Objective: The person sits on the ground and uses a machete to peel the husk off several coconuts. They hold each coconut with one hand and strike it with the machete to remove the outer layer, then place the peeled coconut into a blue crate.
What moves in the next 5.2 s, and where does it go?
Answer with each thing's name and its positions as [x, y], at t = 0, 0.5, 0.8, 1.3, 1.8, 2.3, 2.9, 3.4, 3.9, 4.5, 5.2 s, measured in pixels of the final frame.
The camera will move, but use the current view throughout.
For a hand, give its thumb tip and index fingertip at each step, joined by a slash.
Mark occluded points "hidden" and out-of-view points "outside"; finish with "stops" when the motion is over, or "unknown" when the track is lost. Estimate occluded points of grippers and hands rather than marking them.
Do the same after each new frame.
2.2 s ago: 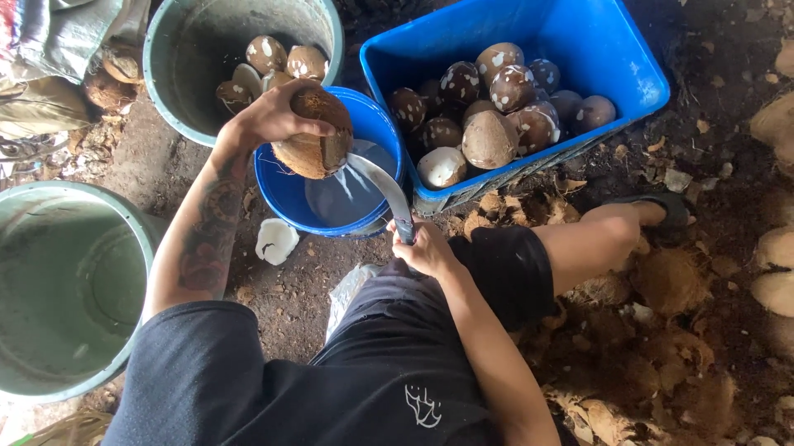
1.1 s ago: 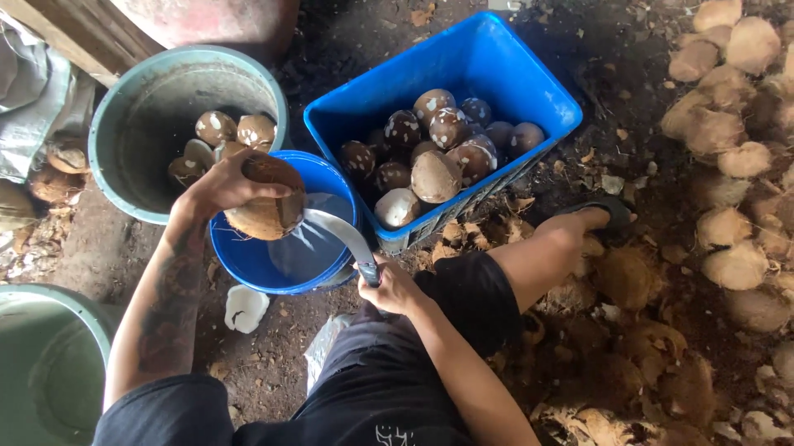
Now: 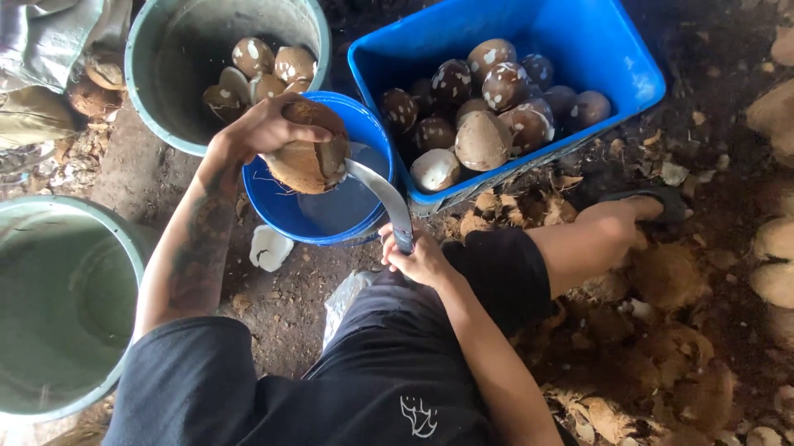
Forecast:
partly shelled brown coconut: [306, 147] [297, 132] [297, 134] [296, 132] [297, 134] [293, 139] [290, 140] [285, 145] [322, 138] [636, 194] [582, 343]
curved steel machete: [388, 197] [377, 198] [376, 200] [376, 200] [377, 203] [377, 207] [380, 206] [378, 211] [470, 178] outside [547, 381]
left hand: [336, 139]/[316, 105] [324, 141]/[311, 81] [324, 145]/[310, 84] [324, 147]/[312, 81] [324, 151]/[312, 84] [323, 162]/[310, 82] [320, 162]/[306, 84] [315, 162]/[297, 88] [299, 107]/[334, 105] [617, 134]/[659, 160] [620, 327]/[587, 326]
right hand: [390, 253]/[378, 246] [379, 250]/[378, 256] [378, 251]/[377, 258] [377, 250]/[377, 257] [379, 250]/[380, 258] [380, 251]/[377, 248] [380, 252]/[380, 253] [379, 251]/[377, 253] [428, 250]/[434, 260] outside [500, 386]/[499, 382]

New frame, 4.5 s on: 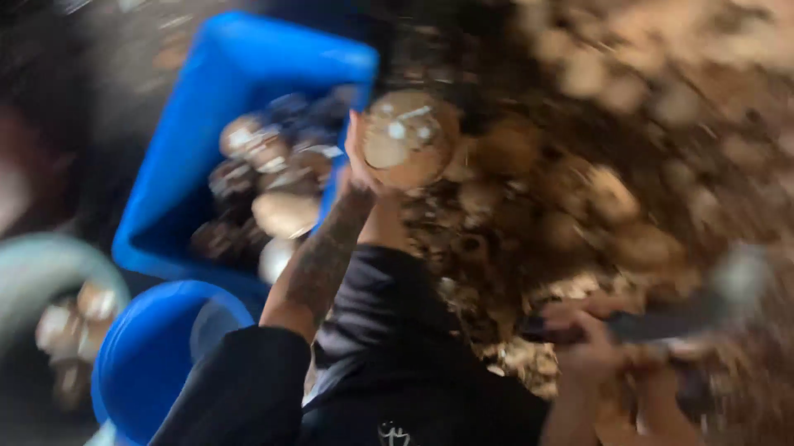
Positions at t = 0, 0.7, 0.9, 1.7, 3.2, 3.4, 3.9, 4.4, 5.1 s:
partly shelled brown coconut: [407, 139] [501, 248] [504, 244] [500, 256] [497, 238] [496, 240] [548, 254] [492, 241] [493, 236]
curved steel machete: [670, 320] [512, 295] [547, 325] [505, 299] [504, 278] [516, 286] [500, 300] [560, 410] [561, 381]
left hand: [349, 119]/[395, 105] [505, 215]/[496, 230] [502, 214]/[501, 230] [504, 229]/[504, 226] [488, 208]/[502, 226] [484, 202]/[508, 222] [530, 207]/[535, 235] [472, 203]/[496, 223] [489, 198]/[495, 221]
right hand: [573, 319]/[575, 315] [489, 335]/[486, 333] [498, 335]/[499, 337] [480, 339]/[477, 338] [472, 327]/[481, 318] [483, 333]/[481, 329] [475, 338]/[468, 341] [523, 329]/[525, 334] [490, 330]/[484, 325]

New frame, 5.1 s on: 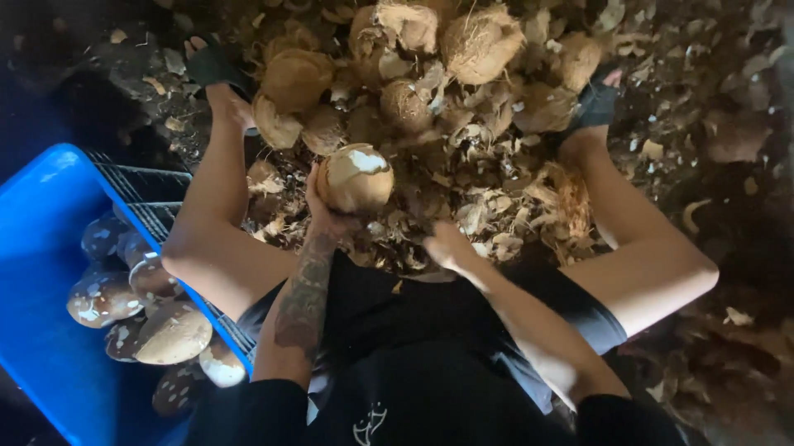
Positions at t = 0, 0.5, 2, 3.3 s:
curved steel machete: [489, 258] [480, 241] [423, 180] [423, 229]

